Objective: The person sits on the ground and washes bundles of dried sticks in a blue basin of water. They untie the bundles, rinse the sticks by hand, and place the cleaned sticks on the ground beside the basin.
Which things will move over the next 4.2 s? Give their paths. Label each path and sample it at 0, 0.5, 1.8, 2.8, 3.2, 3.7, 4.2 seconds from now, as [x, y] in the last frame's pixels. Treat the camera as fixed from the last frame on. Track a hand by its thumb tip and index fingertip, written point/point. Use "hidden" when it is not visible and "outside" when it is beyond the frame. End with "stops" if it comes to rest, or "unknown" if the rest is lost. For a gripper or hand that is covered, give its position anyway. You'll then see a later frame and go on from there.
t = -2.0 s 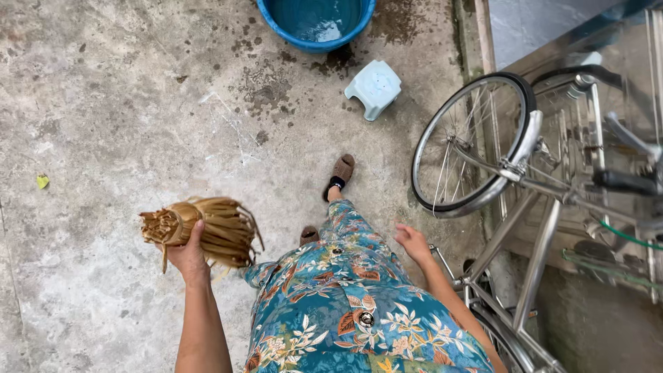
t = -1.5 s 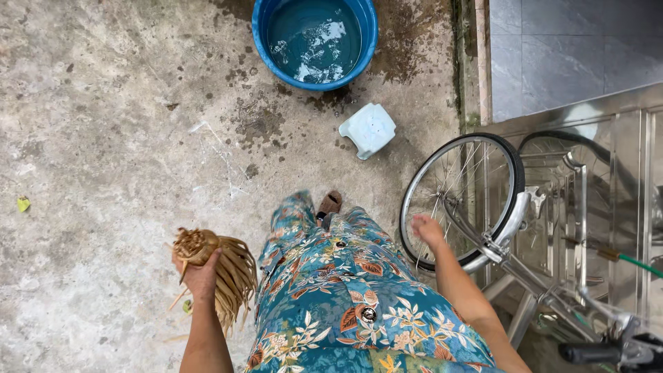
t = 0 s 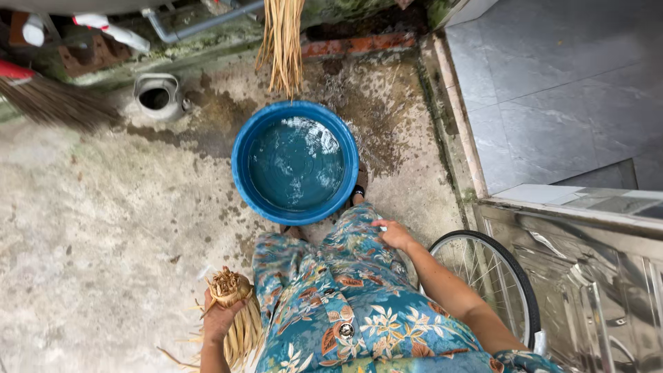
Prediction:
large bundle of dried sticks: [234, 316] [272, 298] [262, 232] [275, 253] [275, 255] [275, 256] [280, 255]
left hand: [249, 297]/[220, 282] [280, 285]/[257, 276] [284, 215]/[260, 206] [299, 214]/[267, 205] [299, 210]/[275, 203] stops
right hand: [373, 232]/[365, 220] [440, 222]/[441, 228] [322, 183]/[316, 179] [295, 213]/[282, 202] [291, 202]/[280, 195] [290, 193]/[283, 188] [291, 200]/[291, 195]

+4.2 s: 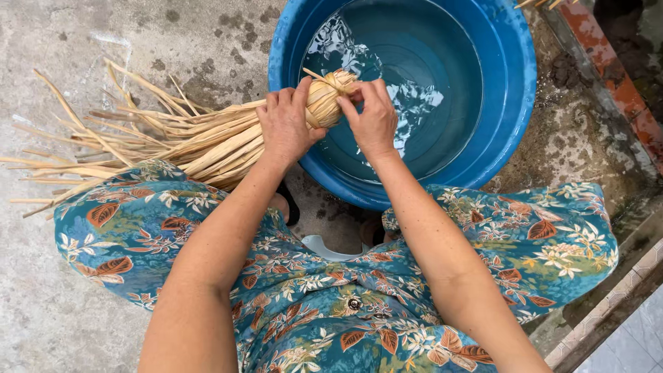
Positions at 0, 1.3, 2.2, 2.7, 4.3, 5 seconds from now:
large bundle of dried sticks: [218, 140] [217, 132] [226, 127] [230, 132] [253, 135] [265, 138]
curled dried tie strand: [334, 85] [332, 94] [333, 97] [331, 99] [431, 82] [416, 86]
left hand: [322, 134]/[305, 78] [319, 137]/[301, 76] [312, 132]/[294, 80] [313, 135]/[296, 81] [305, 141]/[291, 87] [307, 133]/[290, 90]
right hand: [339, 100]/[351, 94] [338, 109]/[346, 108] [344, 114]/[349, 117] [346, 118]/[346, 125] [400, 138]/[401, 141] [386, 108]/[379, 106]

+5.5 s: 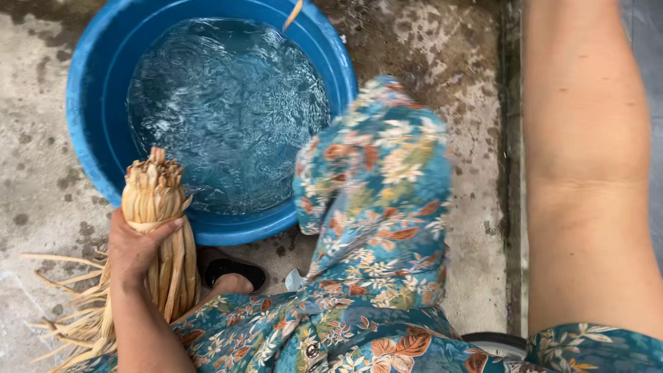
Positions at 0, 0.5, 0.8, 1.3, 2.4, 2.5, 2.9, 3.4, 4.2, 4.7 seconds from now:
large bundle of dried sticks: [161, 259] [159, 263] [161, 266] [144, 262] [130, 238] [129, 237] [155, 228] [162, 228] [158, 225] [159, 220]
curled dried tie strand: [324, 110] [392, 119] [432, 124] hidden hidden hidden hidden hidden hidden hidden
long dried tie strand: [151, 224] [145, 232] [146, 229] hidden [120, 183] [117, 190] [159, 167] [171, 152] [161, 159] [160, 168]
left hand: [180, 222]/[141, 202] [175, 227]/[130, 212] [177, 224]/[133, 207] [186, 211]/[134, 198] [166, 220]/[72, 189] [152, 230]/[91, 197] [169, 212]/[114, 190] [199, 203]/[106, 186] [188, 203]/[113, 190] [191, 204]/[118, 191]

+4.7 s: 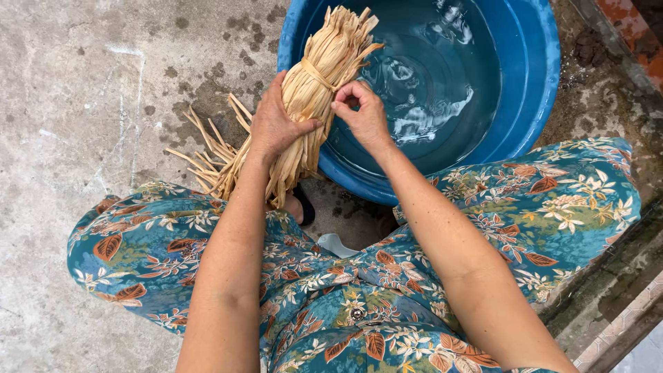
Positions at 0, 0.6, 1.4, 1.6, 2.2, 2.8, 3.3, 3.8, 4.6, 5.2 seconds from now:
large bundle of dried sticks: [295, 122] [297, 125] [300, 115] [300, 115] [221, 81] [172, 151] [174, 154] [169, 129] stops
long dried tie strand: [323, 81] [344, 81] [389, 82] [370, 94] [318, 127] [272, 156] [268, 139] [296, 150] [330, 203] [330, 203]
small handful of dried sticks: hidden hidden hidden hidden hidden hidden hidden [193, 86] [233, 30] [413, 84]
left hand: [321, 129]/[282, 72] [323, 132]/[283, 73] [320, 128]/[282, 70] [319, 130]/[286, 71] [225, 109]/[181, 14] [242, 159]/[215, 108] [230, 147]/[222, 129] [199, 103]/[192, 95] [322, 91]/[316, 61] [347, 110]/[340, 103]
right hand: [334, 102]/[341, 97] [345, 85]/[345, 86] [373, 107]/[370, 98] [333, 129]/[328, 109] [237, 120]/[228, 91] [278, 174]/[277, 177] [287, 146]/[279, 149] [293, 151]/[291, 137] [342, 87]/[351, 58] [418, 111]/[426, 115]

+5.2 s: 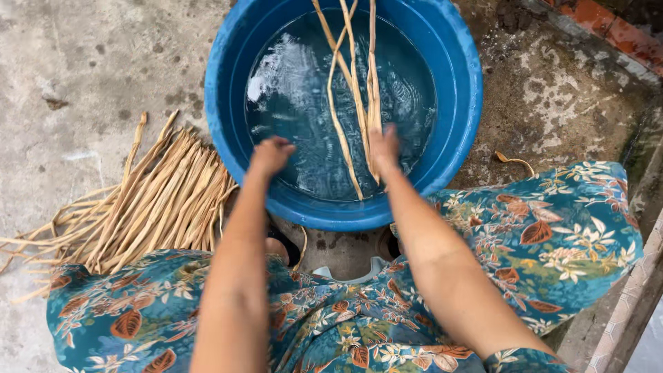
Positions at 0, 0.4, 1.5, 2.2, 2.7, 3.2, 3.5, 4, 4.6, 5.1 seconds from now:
small handful of dried sticks: [357, 98] [343, 90] [316, 74] [296, 92] [327, 105] [331, 112] [359, 147] [311, 131] [300, 122] [322, 104]
left hand: [301, 143]/[293, 138] [333, 138]/[333, 139] [319, 129]/[328, 134] [310, 119]/[327, 118] [330, 132]/[336, 137] [350, 154]/[346, 178] [334, 197]/[319, 214] [309, 171]/[308, 188] [288, 154]/[286, 173] [314, 135]/[322, 151]
right hand: [371, 122]/[381, 123] [361, 134]/[365, 134] [310, 135]/[316, 131] [307, 133]/[313, 121] [330, 136]/[325, 135] [317, 136]/[324, 133] [375, 88]/[367, 98] [294, 122]/[289, 126] [367, 88]/[338, 92] [426, 71]/[396, 70]

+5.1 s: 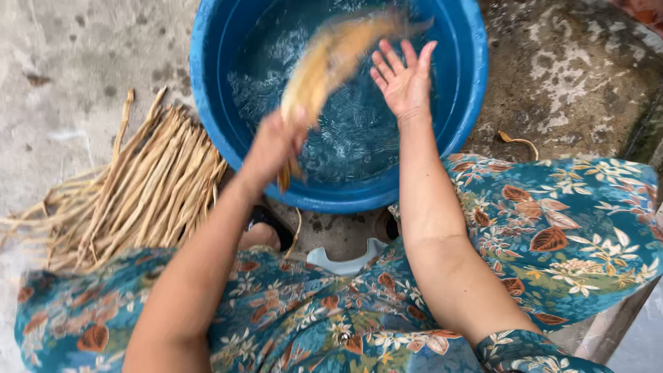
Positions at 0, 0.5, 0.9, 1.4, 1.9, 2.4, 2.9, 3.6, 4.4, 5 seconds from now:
small handful of dried sticks: [316, 78] [285, 94] [299, 97] [297, 94] [298, 79] [354, 110] [304, 82] [303, 81] [299, 87] [328, 97]
left hand: [307, 111]/[316, 128] [313, 129]/[300, 122] [317, 121]/[318, 121] [325, 133]/[310, 129] [326, 142]/[327, 142] [330, 175]/[318, 175] [303, 138]/[300, 159] [292, 131]/[296, 150] [296, 154]/[297, 167] [288, 157]/[295, 163]
right hand: [428, 42]/[396, 41] [335, 120]/[349, 104] [321, 121]/[320, 119] [321, 134]/[322, 132] [348, 99]/[362, 95] [349, 61]/[343, 64] [289, 95]/[282, 100] [329, 70]/[297, 76] [286, 96]/[282, 99] [445, 50]/[414, 51]

